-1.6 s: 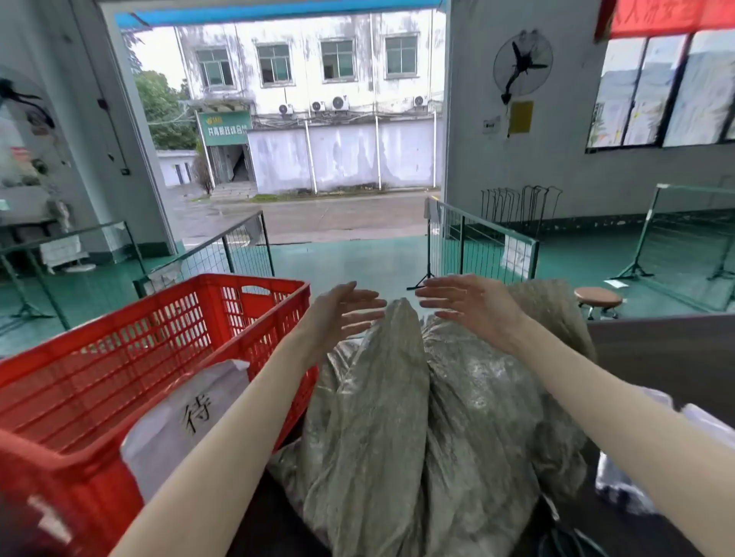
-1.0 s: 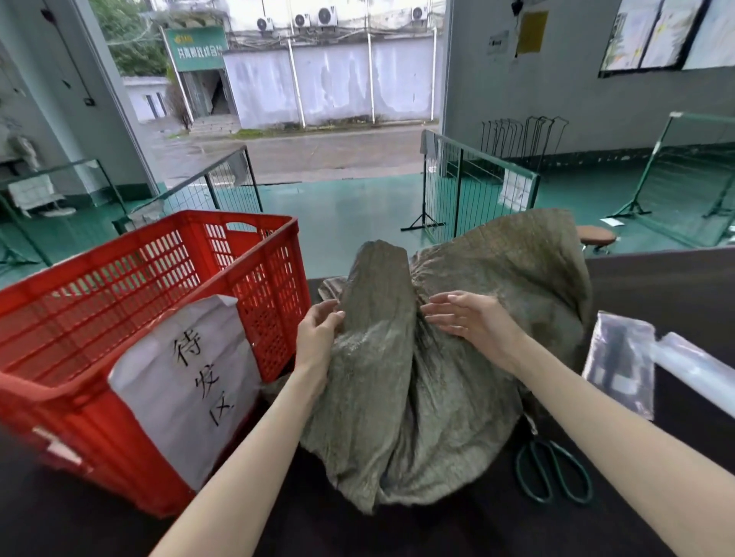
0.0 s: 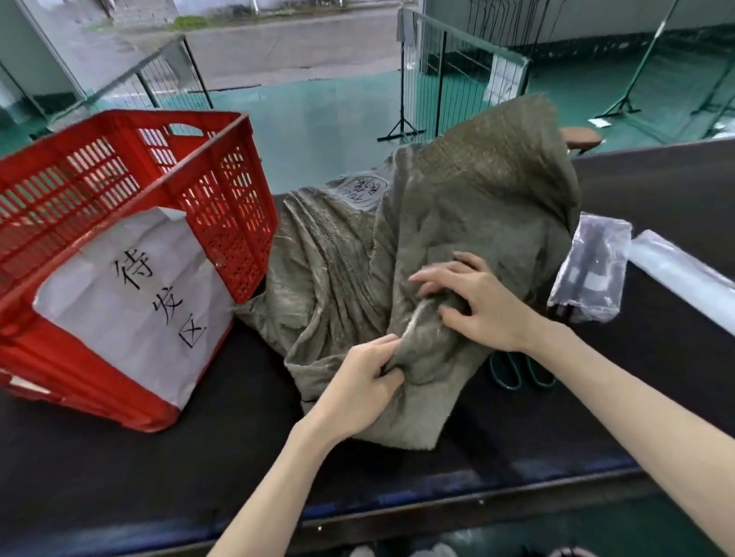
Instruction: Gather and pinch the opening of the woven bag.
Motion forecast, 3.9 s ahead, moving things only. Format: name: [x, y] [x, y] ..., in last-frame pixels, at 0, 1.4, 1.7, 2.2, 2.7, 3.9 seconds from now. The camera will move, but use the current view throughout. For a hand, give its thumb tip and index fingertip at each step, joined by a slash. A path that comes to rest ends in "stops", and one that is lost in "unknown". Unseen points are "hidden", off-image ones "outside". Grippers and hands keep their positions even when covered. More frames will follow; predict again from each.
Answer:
gray-green woven bag: [408, 270] [427, 327] [427, 329] [433, 325] [413, 321] [417, 315]
left hand: [397, 370]/[411, 363] [367, 380]/[379, 376] [376, 383]/[389, 379] [399, 350]/[428, 376] [402, 366]/[407, 358] [431, 350]/[434, 346]
right hand: [444, 309]/[410, 281] [435, 410]/[426, 400] [411, 415]/[421, 368] [396, 419]/[387, 397] [443, 360]/[439, 336] [419, 403]/[404, 380]

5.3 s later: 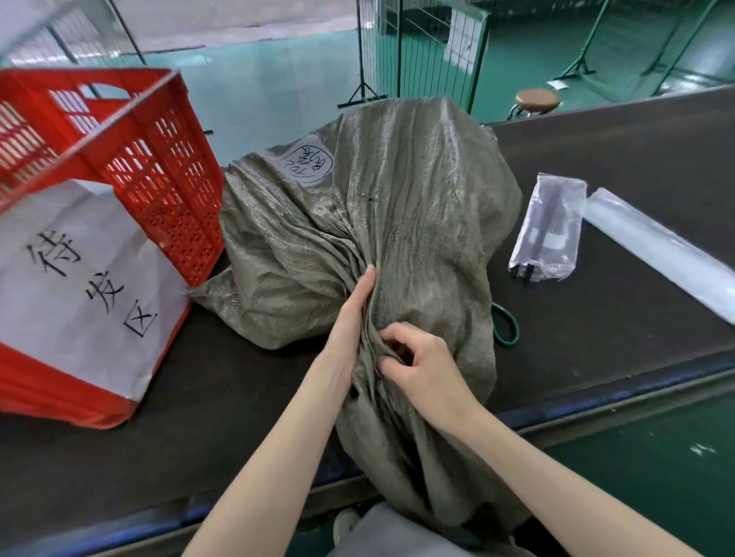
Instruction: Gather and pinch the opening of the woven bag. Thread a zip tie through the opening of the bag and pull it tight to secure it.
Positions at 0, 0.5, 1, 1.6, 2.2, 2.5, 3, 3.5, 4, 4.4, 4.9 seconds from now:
gray-green woven bag: [373, 281] [383, 280] [383, 278] [390, 278] [386, 276] [387, 281] [390, 275] [383, 275] [388, 271] stops
left hand: [376, 273]/[410, 282] [398, 290]/[406, 293] [404, 291]/[420, 299] [425, 296]/[427, 300] [423, 289]/[428, 299] [427, 304]/[434, 324] [419, 301]/[419, 306] [427, 296]/[407, 309] [426, 291]/[406, 287] [415, 303]/[400, 289] [423, 293]/[401, 285]
right hand: [380, 361]/[371, 352] [419, 321]/[411, 310] [420, 326]/[430, 292] [424, 353]/[429, 331] [417, 373]/[404, 346] [407, 379]/[392, 354] [433, 367]/[422, 364] [513, 311]/[506, 305] [531, 283]/[522, 271] [532, 276]/[525, 276] [520, 288]/[524, 287]

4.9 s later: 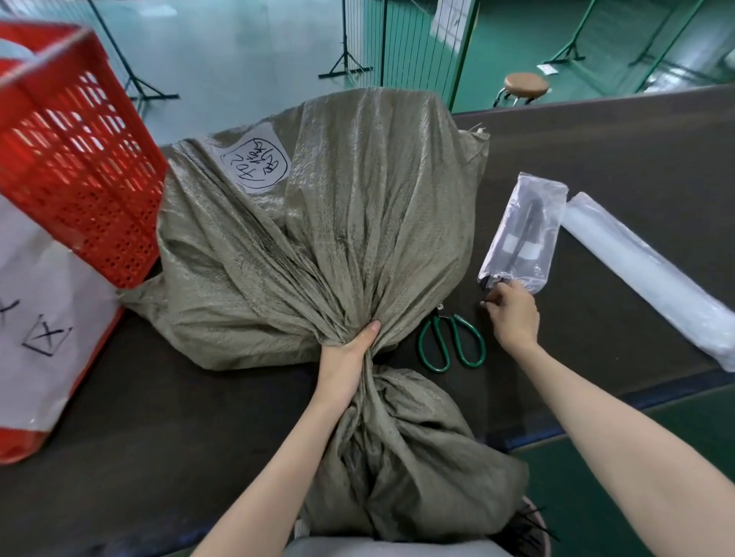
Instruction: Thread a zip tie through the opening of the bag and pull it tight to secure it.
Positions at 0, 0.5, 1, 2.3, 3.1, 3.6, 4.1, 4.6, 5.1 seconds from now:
gray-green woven bag: [345, 287] [346, 290] [347, 292] [343, 292] [341, 295] [339, 273] stops
black zip tie: hidden [493, 288] [481, 297] [507, 414] [468, 359] [441, 321] [452, 255] [382, 176] [331, 199]
left hand: [380, 317]/[359, 302] [377, 326]/[359, 311] [385, 344]/[377, 329] [300, 349]/[337, 344] [264, 396]/[280, 393] [202, 347]/[216, 342] [283, 243]/[295, 255] [294, 215]/[302, 233] [289, 228]/[294, 226]
right hand: [489, 303]/[493, 303] [484, 309]/[486, 306] [481, 292]/[479, 299] [377, 372]/[363, 346] [398, 376]/[390, 371] [444, 313]/[456, 320] [461, 230]/[466, 249] [368, 176]/[378, 186] [329, 200]/[339, 207]

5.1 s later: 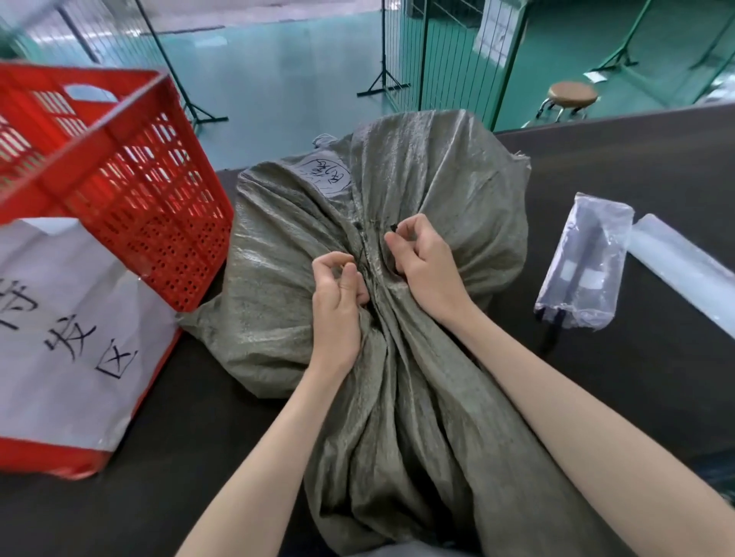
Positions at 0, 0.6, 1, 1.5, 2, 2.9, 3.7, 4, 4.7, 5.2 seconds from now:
black zip tie: [390, 233] [387, 253] [378, 265] [383, 255] [381, 257] [379, 255] [390, 267] [386, 291] [398, 295] [395, 300]
left hand: [347, 263]/[352, 261] [374, 277]/[375, 278] [367, 286]/[371, 290] [370, 285]/[374, 286] [367, 284]/[371, 290] [365, 279]/[370, 285] [385, 260]/[381, 267] [376, 303]/[363, 311] [383, 300]/[375, 306] [370, 286]/[373, 297]
right hand: [387, 234]/[398, 242] [389, 230]/[403, 248] [401, 223]/[418, 234] [395, 228]/[381, 237] [389, 238]/[378, 243] [393, 216]/[404, 240] [397, 206]/[412, 231] [439, 149]/[449, 170] [465, 121]/[468, 150] [487, 204]/[485, 216]

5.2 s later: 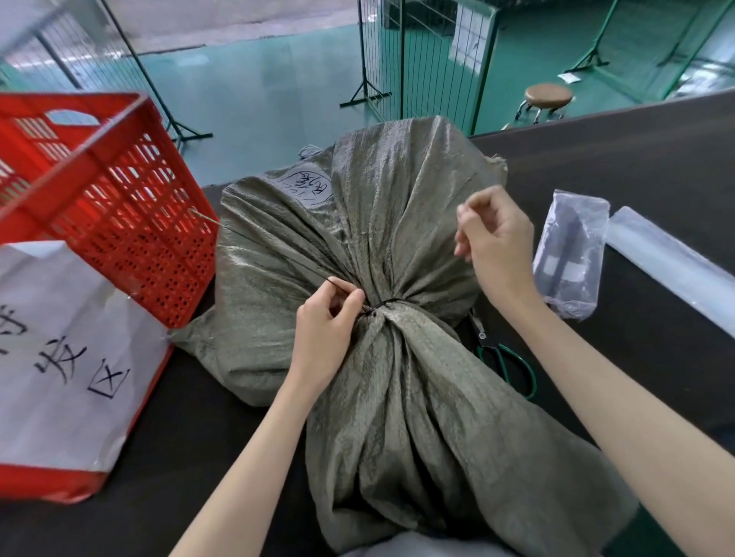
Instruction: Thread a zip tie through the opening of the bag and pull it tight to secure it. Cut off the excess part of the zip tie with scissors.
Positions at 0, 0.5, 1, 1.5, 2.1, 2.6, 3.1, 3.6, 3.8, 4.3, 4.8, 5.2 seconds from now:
black zip tie: [381, 303] [385, 304] [384, 305] [381, 323] [381, 323] [381, 323] [381, 323] [378, 328] [381, 328] [368, 326] [372, 324] [374, 319]
green-handled scissors: [498, 362] [498, 362] [488, 353] [493, 357] [524, 356] [520, 368] [477, 405] [466, 452] [452, 458] [410, 489] [401, 436] [403, 433]
left hand: [357, 292]/[359, 302] [366, 305]/[365, 314] [367, 305]/[366, 313] [459, 374]/[461, 348] [403, 405]/[402, 407] [399, 429]/[420, 417] [343, 315]/[312, 276] [311, 251]/[331, 242] [292, 288]/[314, 283] [263, 348]/[283, 352] [275, 367]/[298, 370] [277, 371]/[300, 374]
right hand: [463, 206]/[461, 217] [508, 328]/[507, 327] [481, 372]/[504, 355] [484, 366]/[512, 353] [514, 350]/[533, 342] [486, 339]/[491, 323] [454, 361]/[443, 340] [458, 397]/[422, 359] [448, 406]/[403, 370] [425, 417]/[356, 423] [412, 374]/[354, 396] [402, 393]/[359, 392]

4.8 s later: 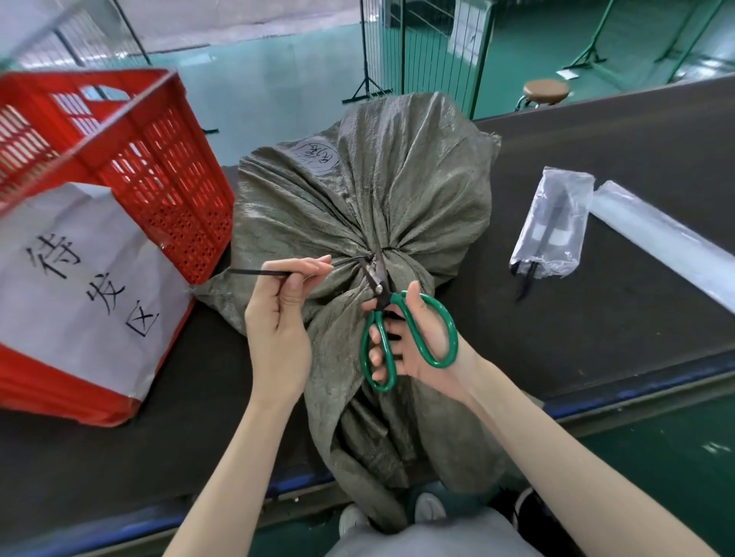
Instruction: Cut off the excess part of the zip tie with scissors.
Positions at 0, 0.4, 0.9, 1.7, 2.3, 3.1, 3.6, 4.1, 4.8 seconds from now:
black zip tie tail piece: hidden hidden [283, 284] [333, 288] [380, 310] [410, 309] [439, 318] [616, 392] outside
green-handled scissors: [399, 319] [399, 321] [407, 329] [484, 300] [505, 312] stops
left hand: [296, 273]/[315, 269] [297, 277]/[317, 273] [290, 284]/[309, 283] [321, 286]/[342, 286] [368, 303]/[391, 307] [404, 305]/[428, 304] [425, 314]/[454, 314] [519, 365]/[544, 370] [574, 458]/[583, 451]
right hand: [408, 283]/[359, 312] [399, 294]/[364, 311] [390, 305]/[376, 323] [463, 273]/[455, 292] [515, 335]/[512, 302] [490, 309]/[479, 302] [518, 340]/[515, 338] [673, 437]/[678, 435] outside

